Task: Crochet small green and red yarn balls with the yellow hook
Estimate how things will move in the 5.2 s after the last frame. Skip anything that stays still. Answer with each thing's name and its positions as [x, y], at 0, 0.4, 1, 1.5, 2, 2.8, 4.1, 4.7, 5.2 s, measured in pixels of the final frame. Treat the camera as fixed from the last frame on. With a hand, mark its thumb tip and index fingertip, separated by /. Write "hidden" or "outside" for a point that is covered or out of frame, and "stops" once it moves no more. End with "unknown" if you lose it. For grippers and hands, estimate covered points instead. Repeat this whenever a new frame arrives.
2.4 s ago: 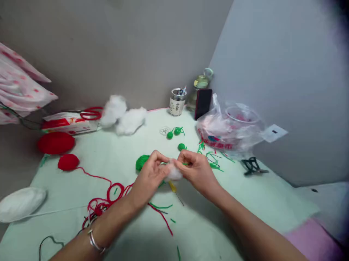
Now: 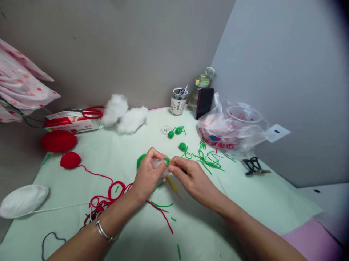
small green crochet ball with white stuffing: [164, 165] [167, 161] [164, 166] [166, 165] [169, 164] [167, 165] [163, 162] [171, 159] [170, 163]
left hand: [171, 160]/[161, 161] [172, 163]/[165, 159] [167, 160]/[161, 161] [171, 161]/[161, 161] [174, 160]/[166, 162] [169, 159]/[163, 164] [167, 161]/[160, 159] [171, 156]/[169, 155] [172, 159]/[170, 156]
right hand: [170, 165]/[175, 176] [169, 160]/[178, 168] [169, 171]/[173, 174] [170, 166]/[173, 176] [173, 163]/[178, 170] [182, 159]/[185, 168] [174, 166]/[180, 175] [174, 157]/[180, 170] [174, 159]/[173, 168]

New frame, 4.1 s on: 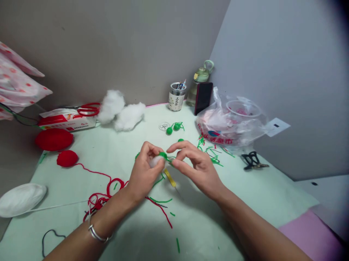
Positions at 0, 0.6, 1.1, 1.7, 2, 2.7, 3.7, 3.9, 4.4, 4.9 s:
small green crochet ball with white stuffing: [161, 158] [169, 155] [168, 159] [163, 161] [167, 161] [167, 162] [166, 161] [163, 161] [166, 161] [167, 163]
left hand: [166, 157]/[158, 155] [169, 152]/[167, 151] [171, 155]/[168, 152] [167, 157]/[169, 156] [171, 156]/[170, 156] [170, 157]/[168, 156] [172, 157]/[165, 158] [167, 159]/[164, 159] [174, 159]/[167, 158] [171, 156]/[168, 160]
right hand: [172, 162]/[178, 171] [173, 153]/[179, 166] [173, 155]/[172, 164] [166, 159]/[172, 174] [173, 158]/[182, 170] [171, 159]/[178, 170] [171, 160]/[174, 172] [167, 169]/[170, 178] [173, 157]/[178, 170] [169, 161]/[179, 173]

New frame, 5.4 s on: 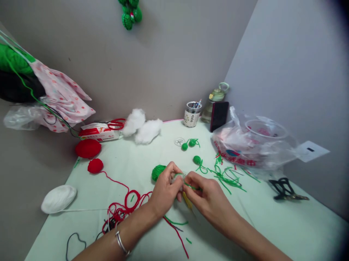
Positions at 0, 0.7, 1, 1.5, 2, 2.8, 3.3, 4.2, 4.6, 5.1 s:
small green crochet ball with white stuffing: [181, 180] [180, 178] [182, 177] [179, 177] [185, 177] [186, 172] [181, 174] [184, 173] [177, 188] [117, 215]
left hand: [187, 176]/[181, 176] [187, 174]/[182, 175] [190, 179]/[184, 173] [184, 174]/[181, 174] [191, 176]/[187, 176] [187, 171]/[189, 168] [186, 173]/[187, 165] [187, 172]/[185, 165] [187, 191]/[181, 181] [124, 213]/[123, 202]
right hand: [183, 184]/[190, 195] [186, 179]/[188, 192] [185, 177]/[191, 187] [185, 183]/[185, 193] [188, 175]/[193, 185] [188, 170]/[192, 183] [184, 174]/[186, 186] [185, 174]/[190, 186] [178, 195]/[181, 207] [184, 189]/[179, 180]

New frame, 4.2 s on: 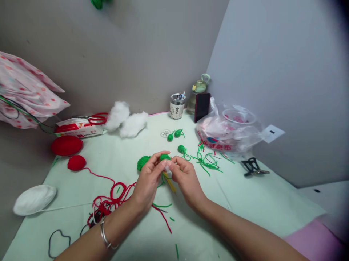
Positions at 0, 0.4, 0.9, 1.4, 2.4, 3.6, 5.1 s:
small green crochet ball with white stuffing: [165, 160] [157, 174] [94, 202] [135, 202] [139, 200] [124, 194] [152, 195]
yellow crochet hook: [171, 186] [171, 186] [171, 186] [175, 181] [172, 229] outside hidden
left hand: [168, 159]/[168, 153] [166, 175]/[162, 167] [102, 199]/[100, 189] [140, 202]/[146, 187] [147, 200]/[146, 187] [130, 189]/[133, 188] [156, 196]/[158, 178]
right hand: [166, 160]/[171, 171] [159, 179]/[162, 190] [167, 175]/[163, 168] [171, 178]/[168, 178] [152, 214]/[159, 224] outside [149, 197]/[166, 203]

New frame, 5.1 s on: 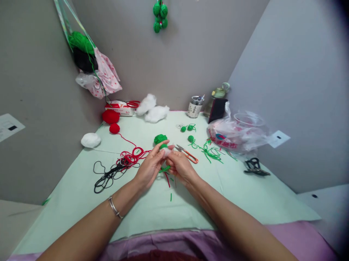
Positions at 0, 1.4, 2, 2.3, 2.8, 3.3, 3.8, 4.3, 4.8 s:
small green crochet ball with white stuffing: [165, 149] [160, 153] [161, 155] [149, 146] [162, 151] [158, 149] [164, 151] [162, 153] [165, 155]
yellow crochet hook: hidden [178, 167] [163, 160] [176, 186] [174, 150] hidden hidden hidden hidden
left hand: [168, 149]/[170, 142] [164, 156]/[167, 151] [165, 154]/[168, 157] [153, 144]/[155, 145] [165, 149]/[167, 148] [161, 149]/[162, 144] [165, 150]/[166, 146] [164, 152]/[161, 152] [168, 154]/[165, 152]
right hand: [163, 147]/[172, 160] [165, 155]/[163, 165] [159, 164]/[163, 169] [156, 173]/[151, 187] [156, 161]/[155, 158] [170, 145]/[171, 151] [163, 152]/[172, 159] [161, 158]/[168, 164] [167, 154]/[170, 160]

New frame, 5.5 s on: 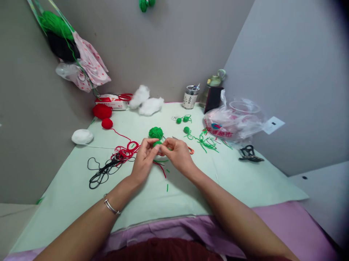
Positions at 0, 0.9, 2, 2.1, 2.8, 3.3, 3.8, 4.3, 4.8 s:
left hand: [161, 145]/[158, 142] [160, 146]/[158, 147] [163, 146]/[157, 147] [163, 146]/[156, 147] [160, 148]/[151, 146] [159, 147]/[152, 146] [158, 145]/[154, 142] [159, 146]/[155, 143] [155, 144]/[148, 142]
right hand: [160, 146]/[163, 153] [160, 148]/[164, 154] [159, 146]/[163, 151] [161, 146]/[162, 151] [155, 146]/[160, 156] [155, 149]/[162, 157] [156, 145]/[158, 154] [157, 147]/[160, 155] [154, 156]/[151, 159]

